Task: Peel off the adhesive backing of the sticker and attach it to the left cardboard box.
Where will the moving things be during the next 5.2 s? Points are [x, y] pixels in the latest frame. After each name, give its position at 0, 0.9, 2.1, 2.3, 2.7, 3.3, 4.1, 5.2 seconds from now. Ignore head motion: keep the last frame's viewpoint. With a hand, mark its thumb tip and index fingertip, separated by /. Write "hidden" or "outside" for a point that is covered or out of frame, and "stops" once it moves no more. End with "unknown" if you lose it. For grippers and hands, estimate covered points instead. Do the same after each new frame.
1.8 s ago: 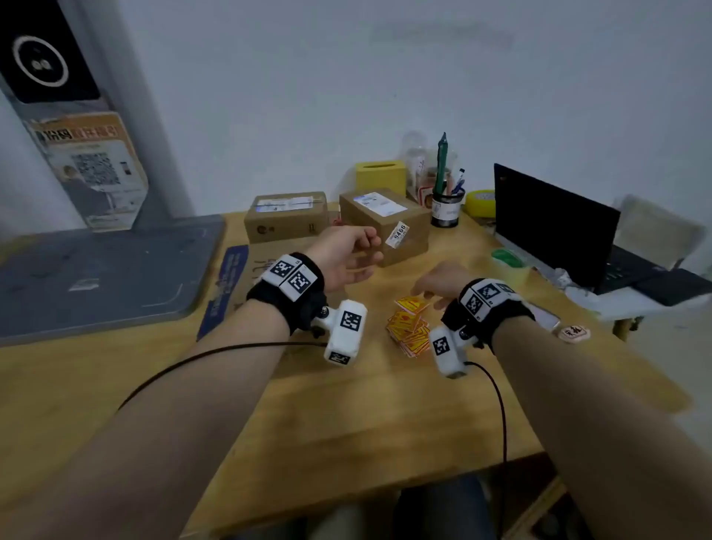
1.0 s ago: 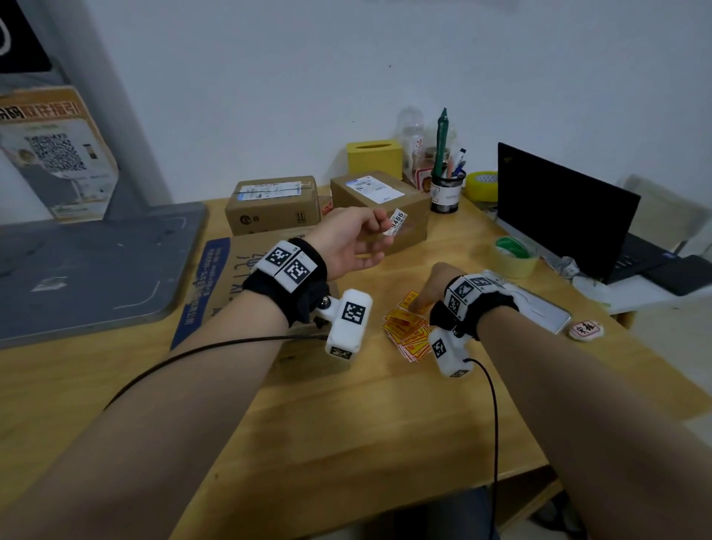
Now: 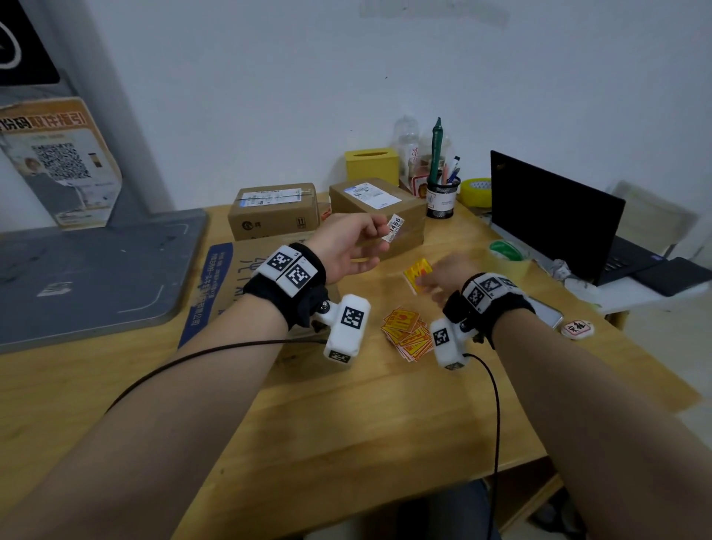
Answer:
yellow and red fragile sticker: [418, 273] [312, 209] [301, 215] [307, 217] [331, 213] [425, 210] [415, 214] [285, 292]
white sticker backing paper: hidden hidden hidden hidden [330, 209] [393, 212] [423, 299] [423, 299]
left hand: [372, 236]/[387, 223] [286, 211]/[294, 217] [291, 214]/[301, 216] [297, 214]/[307, 215] [321, 215]/[327, 221] [382, 221]/[382, 224] [404, 208]/[414, 205] [256, 290]/[262, 293]
right hand: [414, 285]/[428, 288] [311, 208]/[311, 214] [298, 208]/[302, 211] [303, 207]/[304, 212] [342, 202]/[343, 215] [441, 207]/[431, 213] [420, 198]/[416, 212] [284, 287]/[292, 292]

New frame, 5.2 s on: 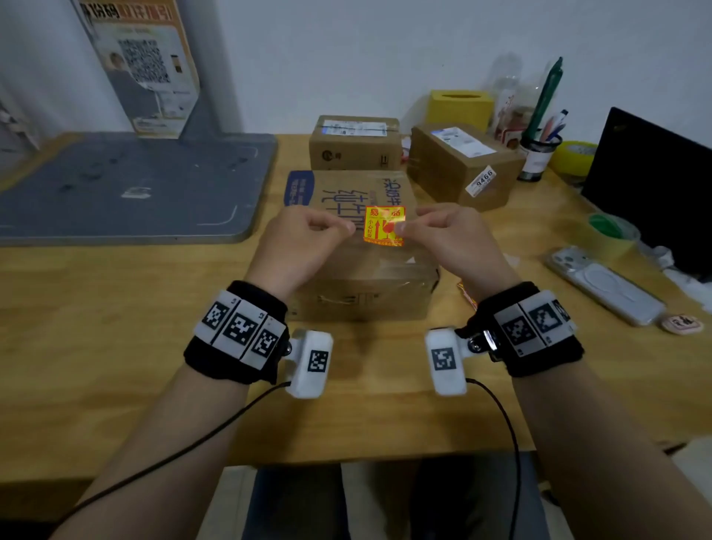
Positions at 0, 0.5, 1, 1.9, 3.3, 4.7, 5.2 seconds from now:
large cardboard box with blue print: [356, 236] [356, 236] [356, 236] [356, 236] [356, 236] [356, 236] [343, 227]
yellow and red fragile sticker: [384, 226] [372, 248] [372, 249] [372, 251] [370, 262] [267, 202] [267, 202]
left hand: [355, 219]/[358, 224] [361, 240]/[356, 243] [358, 242]/[351, 244] [367, 256]/[354, 251] [343, 259]/[354, 251] [347, 260]/[342, 233] [284, 232]/[263, 210]
right hand: [387, 220]/[389, 228] [380, 247]/[386, 255] [379, 253]/[387, 257] [379, 260]/[410, 225] [367, 240]/[374, 266] [405, 246]/[410, 276] [408, 234]/[430, 209]

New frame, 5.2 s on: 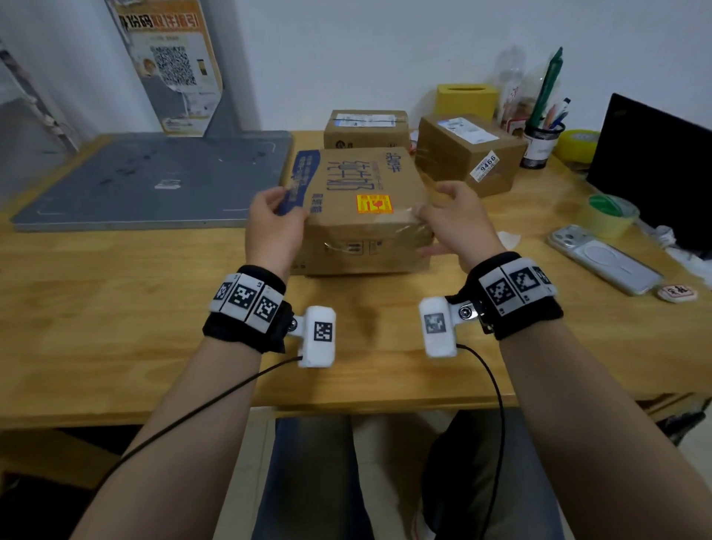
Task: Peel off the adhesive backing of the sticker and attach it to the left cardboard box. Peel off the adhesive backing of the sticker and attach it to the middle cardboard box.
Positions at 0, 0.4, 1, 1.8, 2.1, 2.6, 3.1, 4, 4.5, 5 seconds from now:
large cardboard box with blue print: [356, 207] [279, 157] [257, 181] [251, 186] stops
small cardboard box with black characters: [367, 129] [367, 129] [367, 129] [372, 136] [383, 146] [404, 205] [394, 214] [398, 202] stops
yellow and red fragile sticker: hidden hidden hidden hidden hidden hidden hidden [487, 246] [445, 118] [414, 119]
left hand: [304, 208]/[285, 189] [222, 192]/[211, 168] [281, 145]/[289, 119] [351, 129]/[338, 116] [376, 138]/[372, 133] [393, 180]/[384, 179] [422, 186]/[423, 189] [413, 176]/[430, 170] [414, 108]/[424, 112] [387, 117]/[395, 120]
right hand: [414, 207]/[435, 187] [334, 173]/[343, 154] [366, 161]/[359, 150] [392, 128]/[395, 121] [416, 137]/[411, 136] [446, 179]/[437, 179] [482, 222]/[489, 234] [490, 246]/[499, 242] [457, 117]/[456, 121] [426, 118]/[423, 119]

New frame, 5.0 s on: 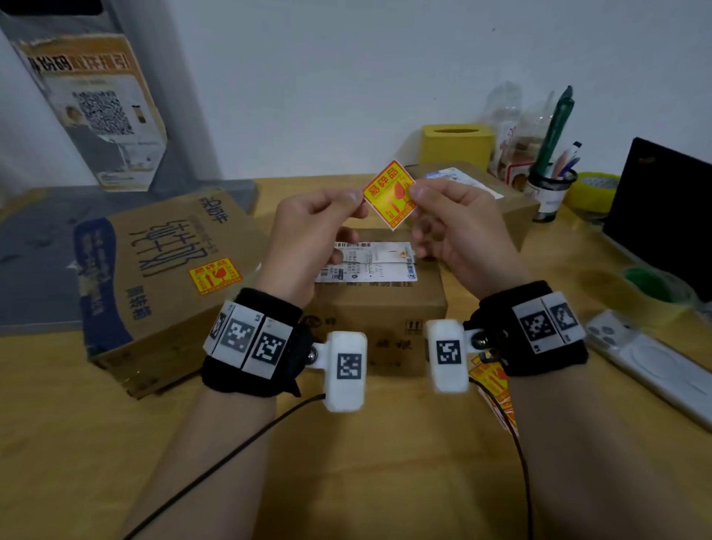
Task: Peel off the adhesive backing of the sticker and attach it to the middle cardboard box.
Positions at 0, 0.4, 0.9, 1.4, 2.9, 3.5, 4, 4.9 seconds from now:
yellow and red fragile sticker: [392, 195] [390, 171] [384, 197] [378, 186] [388, 196] [401, 201] [405, 175] [452, 156]
white sticker backing paper: hidden hidden hidden hidden hidden [399, 197] [399, 201] [374, 201]
left hand: [353, 194]/[365, 197] [350, 178]/[365, 185] [369, 178]/[387, 185] [378, 176]/[389, 180] [374, 180]/[390, 190] [383, 184]/[399, 195] [371, 182]/[381, 199] [350, 188]/[362, 194]
right hand: [409, 192]/[405, 194] [400, 180]/[409, 157] [391, 185]/[387, 180] [400, 188]/[387, 175] [400, 185]/[390, 174] [409, 171]/[405, 179] [438, 160]/[425, 174] [478, 148]/[460, 159]

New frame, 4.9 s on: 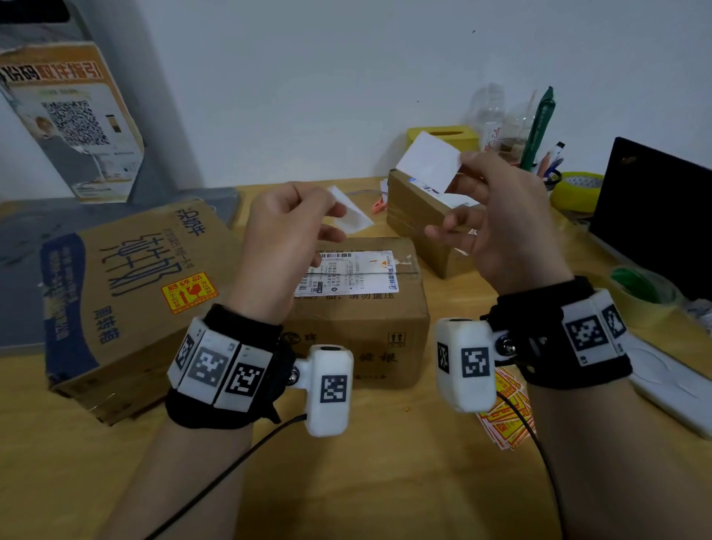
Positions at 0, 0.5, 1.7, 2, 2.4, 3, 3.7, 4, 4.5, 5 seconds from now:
yellow and red fragile sticker: [429, 163] [417, 175] [363, 215] [372, 243] [368, 270] [368, 284] [366, 286] [366, 294] [361, 295] [355, 298]
left hand: [325, 199]/[337, 205] [392, 241]/[394, 222] [347, 213]/[356, 207] [340, 234]/[346, 223] [356, 268]/[355, 283] [353, 278]/[340, 303] [361, 288]/[341, 313] [365, 291]/[335, 312] [328, 287]/[338, 288] [298, 301]/[337, 297]
right hand: [456, 155]/[438, 166] [453, 154]/[440, 169] [388, 207]/[394, 223] [393, 236]/[395, 246] [386, 263]/[387, 281] [382, 280]/[388, 290] [373, 289]/[389, 298] [377, 294]/[404, 282] [362, 297]/[334, 302] [354, 285]/[337, 303]

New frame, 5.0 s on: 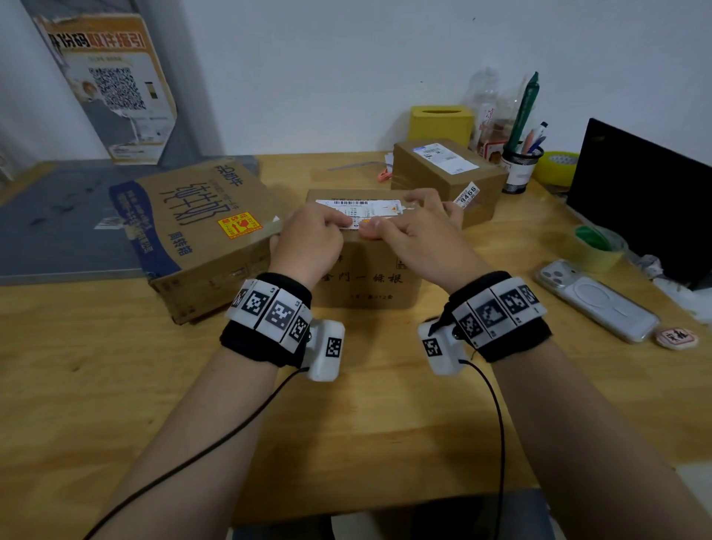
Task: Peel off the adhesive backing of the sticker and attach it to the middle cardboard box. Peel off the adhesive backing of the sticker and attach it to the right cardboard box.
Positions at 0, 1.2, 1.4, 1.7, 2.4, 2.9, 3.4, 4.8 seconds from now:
small cardboard box with black characters: [363, 252] [363, 252] [363, 252] [363, 252] [370, 227] [342, 186] [328, 166] [328, 166]
cardboard box with 9466 label: [447, 179] [447, 179] [447, 179] [447, 179] [447, 179] [447, 179] [449, 180] [406, 183]
left hand: [332, 226]/[360, 225] [348, 225]/[360, 226] [349, 226]/[361, 225] [349, 225]/[363, 222] [339, 185]/[350, 200] [320, 129]/[340, 143] [412, 152]/[416, 155] [357, 189]/[362, 187]
right hand: [374, 215]/[360, 233] [406, 209]/[389, 222] [405, 213]/[391, 227] [404, 214]/[393, 237] [411, 221]/[406, 212] [377, 195]/[368, 166] [494, 166]/[489, 153] [454, 181]/[467, 178]

